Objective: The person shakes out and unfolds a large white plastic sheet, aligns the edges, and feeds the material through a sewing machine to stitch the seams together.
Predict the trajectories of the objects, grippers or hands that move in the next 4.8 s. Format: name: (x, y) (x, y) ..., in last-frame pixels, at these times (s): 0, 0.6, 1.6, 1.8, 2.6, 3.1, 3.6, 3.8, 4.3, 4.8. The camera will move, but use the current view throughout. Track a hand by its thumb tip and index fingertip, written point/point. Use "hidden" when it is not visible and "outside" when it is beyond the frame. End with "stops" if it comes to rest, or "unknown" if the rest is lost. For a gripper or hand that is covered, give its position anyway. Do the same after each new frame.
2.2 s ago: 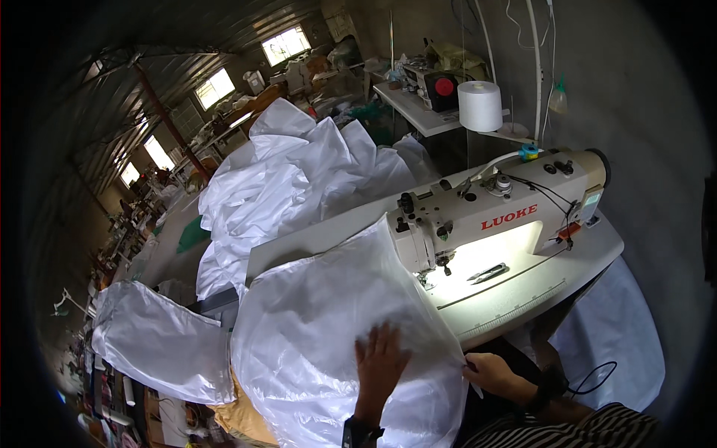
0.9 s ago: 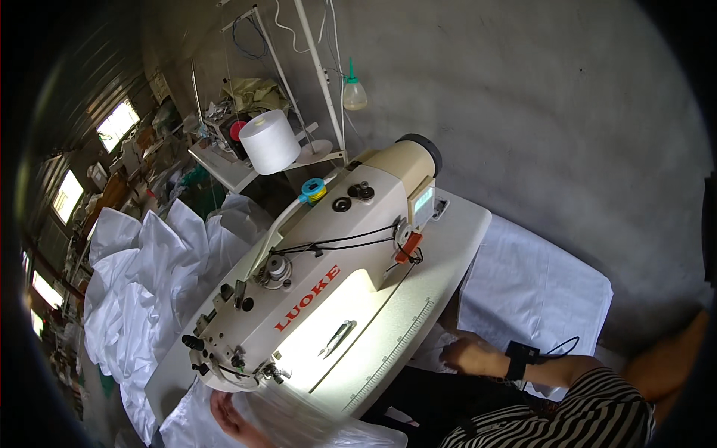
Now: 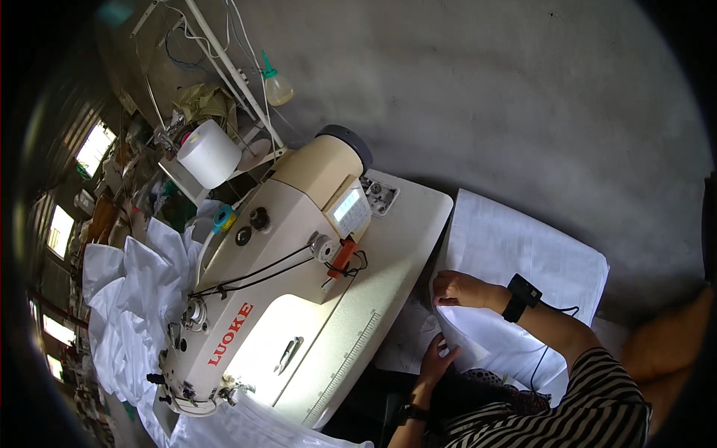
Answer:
large white woven plastic sheet: (524, 280) (518, 281) (535, 282) (534, 280) (523, 297) (512, 283) (462, 317) (482, 349) outside outside
left hand: (459, 346)/(447, 333) (444, 346)/(447, 348) (479, 345)/(475, 330) (474, 345)/(475, 338) outside (506, 339)/(503, 324) (365, 378)/(341, 351) (307, 396)/(273, 369) outside outside
right hand: (440, 307)/(439, 305) (469, 346)/(483, 341) (471, 344)/(491, 344) (494, 330)/(507, 335) (550, 267)/(556, 250) (547, 275)/(548, 258) (599, 216)/(595, 208) (601, 215)/(598, 207) (484, 285)/(479, 273) outside

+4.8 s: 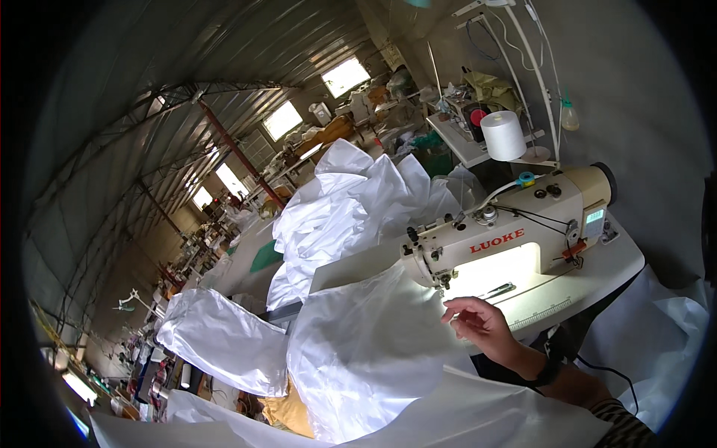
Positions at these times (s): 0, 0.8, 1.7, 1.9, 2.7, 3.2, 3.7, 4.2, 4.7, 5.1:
translucent glossy plastic sheet: (364, 353) (361, 367) (369, 338) (369, 338) (369, 338) (369, 338) (428, 311) (430, 318) (422, 332) (439, 343)
large white woven plastic sheet: (437, 423) outside (221, 364) (218, 359) (360, 352) (371, 346) (371, 336) (370, 336) (369, 352) (377, 363)
left hand: (359, 353)/(342, 327) (358, 413)/(343, 392) (326, 324)/(311, 295) (294, 320)/(278, 293) (351, 300)/(345, 280) (380, 287)/(375, 280) (421, 275)/(418, 263) (426, 266)/(422, 263) (425, 301)/(419, 295) (441, 316)/(435, 313)
right hand: (448, 334)/(437, 312) (330, 371)/(327, 371) (433, 418)/(432, 417) (426, 420)/(423, 415) (369, 304)/(358, 285) (427, 397)/(443, 390) (443, 370)/(447, 378) (464, 372)/(460, 385) (460, 388)/(477, 370) (460, 395)/(465, 402)

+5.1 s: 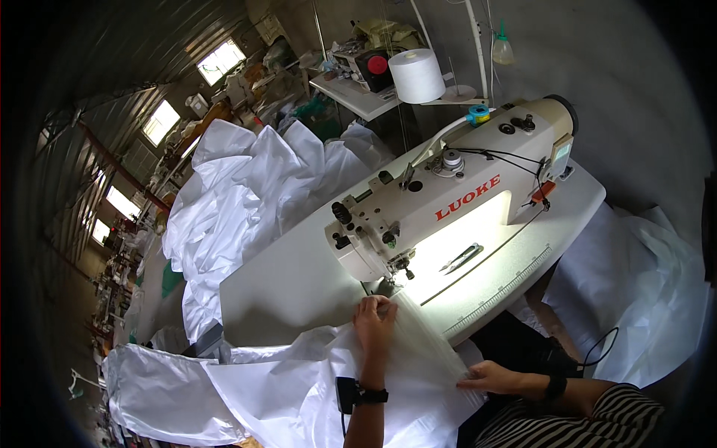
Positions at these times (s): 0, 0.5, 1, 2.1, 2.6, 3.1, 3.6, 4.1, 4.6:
translucent glossy plastic sheet: (426, 353) (456, 346) hidden hidden hidden hidden hidden hidden hidden
left hand: (393, 304)/(386, 303) (414, 300)/(414, 292) (418, 303)/(424, 295) (421, 323)/(409, 303) (411, 311)/(397, 291) (407, 309)/(397, 290) (408, 306)/(397, 287) (413, 313)/(403, 292) (407, 317)/(401, 296)
right hand: (455, 385)/(460, 387) (461, 367)/(454, 341) (456, 371)/(443, 344) (441, 351)/(430, 328) (427, 336)/(418, 313) (418, 308)/(414, 298) (412, 259)/(416, 257) (411, 260)/(414, 260) (429, 302)/(440, 302)

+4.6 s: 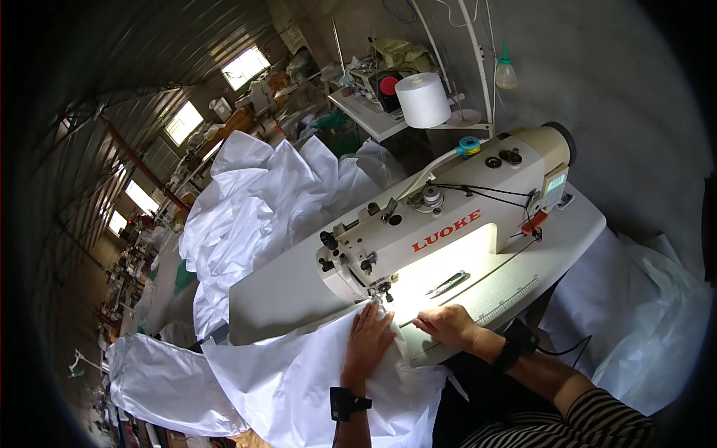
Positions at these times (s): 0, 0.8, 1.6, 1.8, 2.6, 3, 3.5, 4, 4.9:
large white woven plastic sheet: (325, 381) (337, 388) (342, 404) (342, 406) (339, 414) (340, 413) (344, 420) (340, 405) (310, 368)
left hand: (395, 334)/(391, 314) (426, 427)/(414, 423) outside outside outside outside outside outside (412, 385)/(409, 384)
right hand: (414, 322)/(426, 323) (453, 395)/(453, 385) (456, 418)/(456, 410) (451, 439)/(452, 436) outside outside/(459, 441) outside (421, 384)/(423, 349) (400, 339)/(394, 319)

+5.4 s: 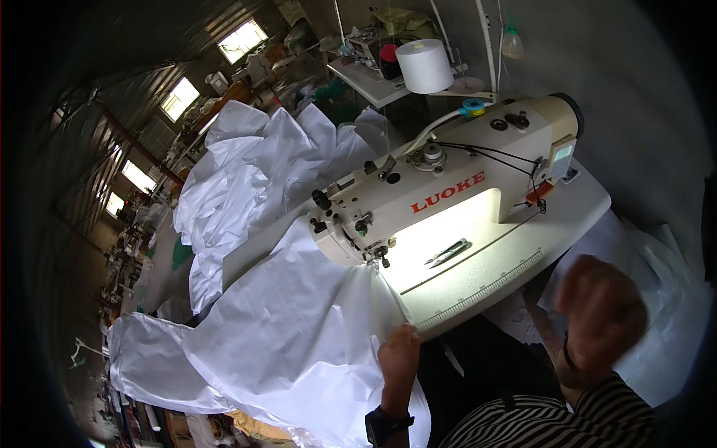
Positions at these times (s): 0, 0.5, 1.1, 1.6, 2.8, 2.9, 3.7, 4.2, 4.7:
translucent glossy plastic sheet: hidden hidden hidden (341, 444) outside outside outside outside outside
large white woven plastic sheet: (303, 336) (311, 336) (306, 339) (310, 341) (321, 350) stops
left hand: (413, 335)/(410, 330) (408, 334)/(406, 331) (411, 332)/(407, 333) (411, 363)/(399, 340) (367, 418)/(363, 416) (373, 421)/(368, 419) (423, 434)/(425, 433) (432, 443)/(431, 442) (441, 440)/(439, 439)

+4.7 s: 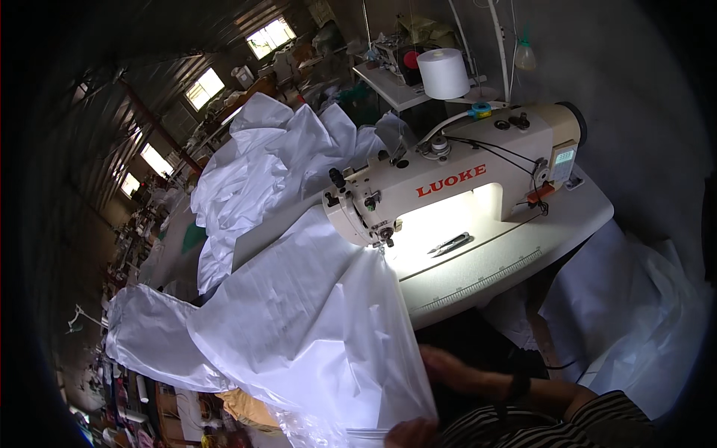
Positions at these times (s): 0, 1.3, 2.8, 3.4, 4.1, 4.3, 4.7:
translucent glossy plastic sheet: (314, 431) (308, 406) (313, 427) (311, 422) (314, 425) (316, 423) (322, 418)
large white woven plastic sheet: (319, 325) (306, 301) (309, 308) (307, 305) (312, 305) (313, 303) (316, 310)
left hand: (427, 429)/(425, 428) (397, 334)/(390, 323) (344, 373)/(341, 369) (395, 396)/(390, 389) (381, 394)/(383, 394) (384, 396)/(384, 395) (416, 400)/(418, 396)
right hand: (415, 374)/(410, 368) (396, 306)/(403, 289) (407, 395)/(416, 384) (399, 427)/(397, 418) (430, 400)/(441, 397) (425, 403)/(435, 400) (425, 436)/(428, 425)

